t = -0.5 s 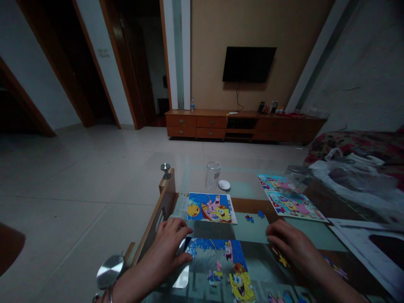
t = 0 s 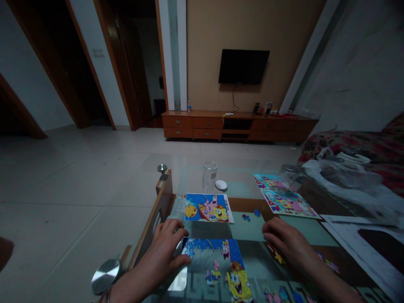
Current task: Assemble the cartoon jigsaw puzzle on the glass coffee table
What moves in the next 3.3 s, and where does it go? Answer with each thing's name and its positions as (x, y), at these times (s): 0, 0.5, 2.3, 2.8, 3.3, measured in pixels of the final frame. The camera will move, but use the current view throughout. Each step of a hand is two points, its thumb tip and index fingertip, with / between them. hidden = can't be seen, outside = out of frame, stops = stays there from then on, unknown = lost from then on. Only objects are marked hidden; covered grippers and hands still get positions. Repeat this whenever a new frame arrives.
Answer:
left hand: (186, 259)/(189, 238) (186, 256)/(187, 242) (198, 296)/(227, 282) unknown

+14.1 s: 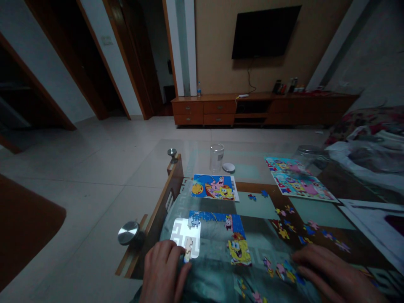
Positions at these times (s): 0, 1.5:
yellow and blue joined puzzle strip: (188, 249) (224, 250)
left hand: (184, 261)/(186, 255) (216, 267)/(221, 260)
right hand: (296, 268)/(291, 266) (282, 260)/(276, 266)

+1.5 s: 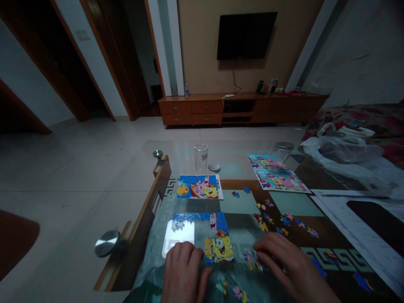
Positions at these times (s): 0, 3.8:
right hand: (259, 252)/(254, 258) (259, 222)/(262, 219)

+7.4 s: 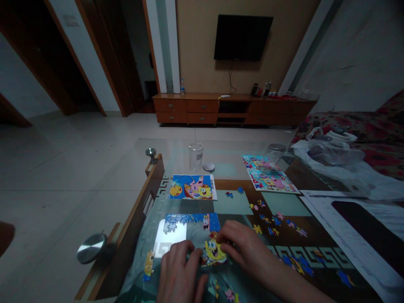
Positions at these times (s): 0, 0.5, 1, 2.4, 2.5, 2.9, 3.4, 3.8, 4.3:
left hand: (193, 273)/(202, 253) (198, 264)/(205, 263) (198, 264)/(205, 262) (193, 266)/(200, 266) (194, 267)/(201, 266) (195, 264)/(201, 264) (196, 261)/(203, 260) (197, 265)/(202, 256) (195, 285)/(197, 275)

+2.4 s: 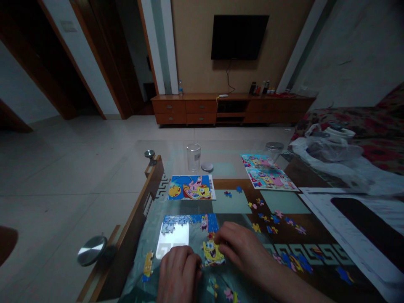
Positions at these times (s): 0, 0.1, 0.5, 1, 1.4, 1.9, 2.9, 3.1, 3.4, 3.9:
left hand: (192, 266)/(199, 266) (193, 267)/(200, 266) (194, 264)/(200, 263) (195, 261)/(202, 260) (196, 264)/(201, 256) (194, 285)/(196, 275) (189, 284)/(195, 275) (191, 286)/(198, 273) (203, 294)/(208, 255) (191, 281)/(200, 252)

